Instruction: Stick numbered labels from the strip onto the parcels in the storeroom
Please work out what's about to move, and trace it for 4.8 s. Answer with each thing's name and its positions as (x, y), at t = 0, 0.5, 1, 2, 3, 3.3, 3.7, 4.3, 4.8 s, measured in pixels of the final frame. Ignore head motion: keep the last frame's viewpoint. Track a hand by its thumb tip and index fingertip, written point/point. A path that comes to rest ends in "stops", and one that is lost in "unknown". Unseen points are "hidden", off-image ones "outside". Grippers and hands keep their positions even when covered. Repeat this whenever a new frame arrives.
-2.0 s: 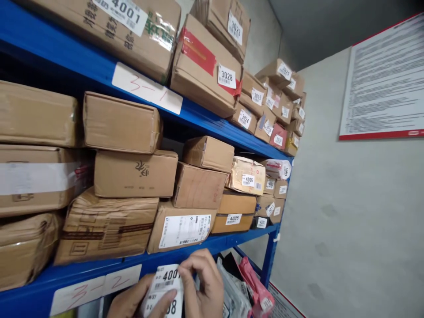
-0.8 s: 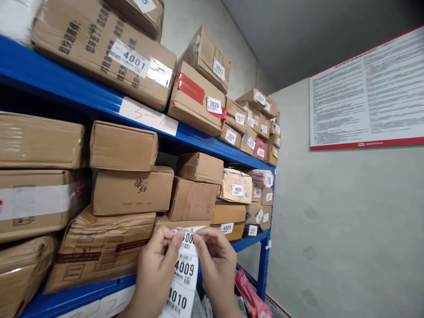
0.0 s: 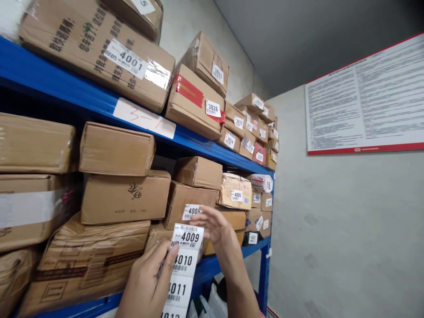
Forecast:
strip of numbered labels: (181, 274) (192, 263) (186, 259) (148, 298) outside outside outside outside outside
label 4009: (187, 237) (192, 215) (196, 213) (209, 171) stops
label 4010: (184, 261) (194, 238) (192, 238) (162, 234) (75, 310) (56, 307) (96, 261) (105, 257) (105, 257)
label 4011: (178, 290) (190, 266) (184, 267) (157, 266) outside outside outside outside (80, 266)
label 4012: hidden (192, 300) (177, 294) (148, 302) outside outside outside outside (77, 312)
left hand: (178, 249)/(185, 251) (194, 216)/(191, 220) (189, 220)/(188, 200) (156, 237)/(163, 248) outside outside outside outside (91, 254)/(92, 263)
right hand: (215, 223)/(197, 213) (203, 207)/(201, 209) (202, 207)/(200, 211) (206, 185)/(202, 178) (115, 260)/(108, 268) (58, 313)/(76, 291) (107, 264)/(103, 268) (104, 275)/(102, 260) (106, 247)/(104, 252)

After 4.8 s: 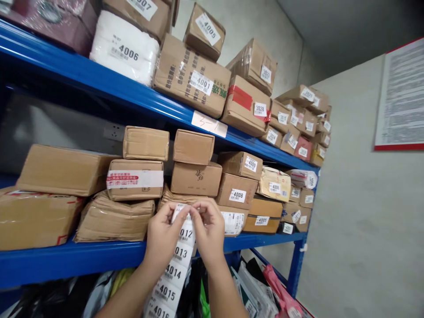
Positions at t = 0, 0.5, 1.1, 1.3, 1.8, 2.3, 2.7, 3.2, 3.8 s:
strip of numbered labels: (174, 268) (180, 253) (181, 245) (177, 241) (172, 252) (122, 289) (90, 299) outside (82, 292)
label 4011: (182, 213) (200, 184) stops
label 4012: (185, 234) (188, 210) (195, 196) (187, 185) (201, 151) stops
label 4013: (180, 253) (185, 230) (190, 215) (187, 204) (177, 216) (129, 252) (94, 245) (101, 231) hidden
label 4014: (173, 272) (181, 250) (185, 234) (185, 222) (175, 242) (127, 283) (105, 274) (87, 272) (120, 209)
label 4015: (166, 292) (176, 269) (179, 251) (179, 238) (169, 265) (117, 312) (93, 305) (74, 309) (114, 235)
label 4016: (160, 311) (172, 288) (173, 269) (171, 256) (164, 284) (119, 312) outside outside (101, 262)
label 4017: hidden hidden hidden (163, 274) hidden hidden hidden outside (84, 290)
left hand: (187, 208)/(184, 214) (181, 216)/(178, 228) (193, 194)/(192, 191) (188, 180)/(184, 191) (171, 219)/(162, 238) (128, 251)/(132, 250) (108, 247)/(108, 252) (67, 279)/(59, 311) (118, 207)/(121, 203)
right hand: (194, 206)/(192, 208) (200, 180)/(204, 171) (198, 192)/(198, 190) (196, 178)/(196, 180) (203, 146)/(212, 133) (133, 248)/(131, 244) (120, 236)/(114, 242) (123, 230)/(143, 216) (126, 203)/(131, 202)

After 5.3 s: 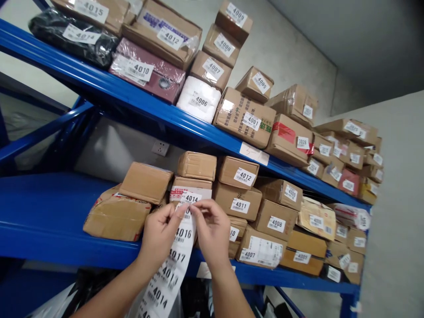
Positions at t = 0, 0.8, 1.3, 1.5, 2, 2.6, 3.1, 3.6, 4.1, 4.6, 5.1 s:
strip of numbered labels: (171, 267) (170, 235) (192, 245) (191, 245) (161, 224) (176, 270) (113, 311) (88, 304) outside (81, 303) (105, 297)
label 4015: (185, 213) (195, 165) (212, 209) (209, 216) (206, 170) (209, 166) stops
label 4016: (183, 234) hidden hidden hidden hidden (187, 243) (128, 262) (109, 225) (114, 224) (122, 221) (122, 221)
label 4017: (176, 256) hidden hidden hidden hidden (178, 277) (120, 289) (104, 250) (90, 306) (90, 282) (117, 258)
small cardboard box 4015: (197, 167) (197, 165) (211, 185) (209, 188) (205, 167) stops
left hand: (184, 209)/(174, 228) (188, 166)/(191, 155) (202, 209)/(209, 177) (198, 216)/(206, 187) (200, 176)/(197, 153) (177, 186)/(161, 202) (124, 261)/(127, 254) (101, 249)/(62, 285) (93, 262)/(80, 257) (94, 255)/(79, 255) (111, 263)/(101, 256)
right hand: (195, 204)/(193, 207) (198, 170)/(199, 155) (214, 208)/(240, 197) (212, 217)/(237, 211) (211, 170)/(225, 158) (179, 253)/(179, 207) (132, 255)/(134, 255) (126, 217)/(120, 221) (127, 214)/(125, 213) (104, 247)/(116, 224) (133, 225)/(132, 227)

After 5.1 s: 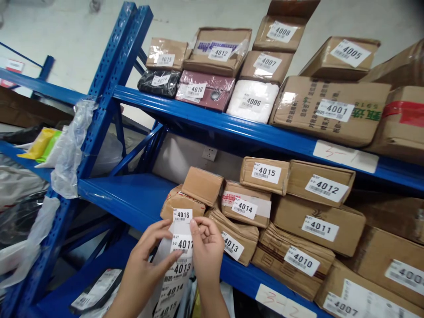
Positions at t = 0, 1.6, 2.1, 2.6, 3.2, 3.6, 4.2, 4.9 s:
strip of numbered labels: (176, 274) (169, 218) (187, 232) (209, 249) (219, 205) (213, 246) (222, 233) (295, 238)
label 4012: (326, 188) (326, 188) (326, 188) (326, 188) (326, 188) (326, 188) (323, 186) (363, 236)
label 4017: (182, 245) (204, 183) stops
small cardboard box 4012: (321, 184) (321, 184) (321, 184) (321, 184) (321, 184) (321, 184) (318, 182) (345, 216)
cardboard box with black logo 4011: (318, 224) (318, 224) (318, 224) (318, 224) (318, 224) (318, 224) (318, 224) (311, 217)
left hand: (178, 248)/(171, 240) (191, 168)/(193, 169) unknown
right hand: (193, 220)/(191, 222) (200, 185)/(209, 180) (222, 215)/(220, 214) (319, 275)/(344, 265) (258, 229)/(318, 232) (262, 232)/(309, 230) (263, 234)/(328, 236) unknown

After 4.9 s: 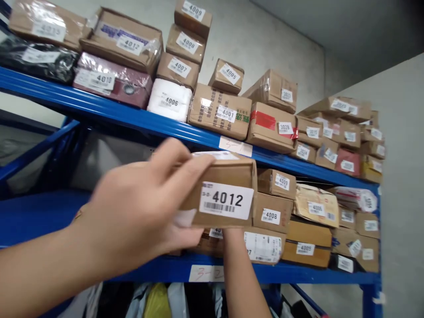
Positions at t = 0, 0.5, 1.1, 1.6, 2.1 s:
strip of numbered labels: (184, 217) (118, 209) (55, 201) (138, 279) (168, 278)
label 4011: (229, 201) (229, 201) (229, 201) (226, 199) (221, 197)
label 4012: (226, 201) (171, 175) (134, 158) stops
small cardboard box 4012: (215, 190) (166, 170) (132, 157) (127, 155) (127, 155)
crumpled striped box 4010: (211, 243) (211, 243) (213, 231) (209, 231) (208, 229)

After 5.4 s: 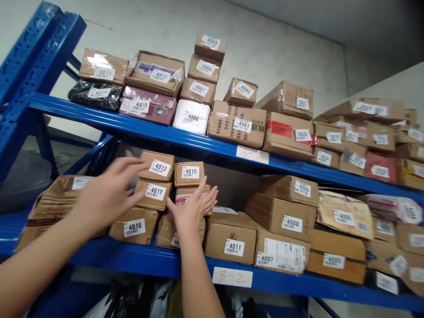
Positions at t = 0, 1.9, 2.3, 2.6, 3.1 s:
strip of numbered labels: hidden (118, 243) (174, 254) (190, 256) (124, 276)
label 4012: (160, 168) (177, 165) (216, 176) (232, 183) (232, 183)
label 4014: (182, 201) (251, 214) stops
label 4017: (156, 192) (170, 189) (209, 199) (223, 205) (223, 205)
small cardboard box 4012: (156, 166) (171, 162) (210, 174) (226, 180) (226, 180)
box with red and white tape 4014: (191, 200) (244, 210) stops
flat cardboard box 4017: (152, 194) (168, 188) (208, 199) (221, 206) (218, 207)
yellow-brown taped parcel 4016: (134, 224) (134, 224) (134, 224) (134, 224) (152, 220)
right hand: (173, 199)/(206, 180) (166, 199)/(185, 176) unknown

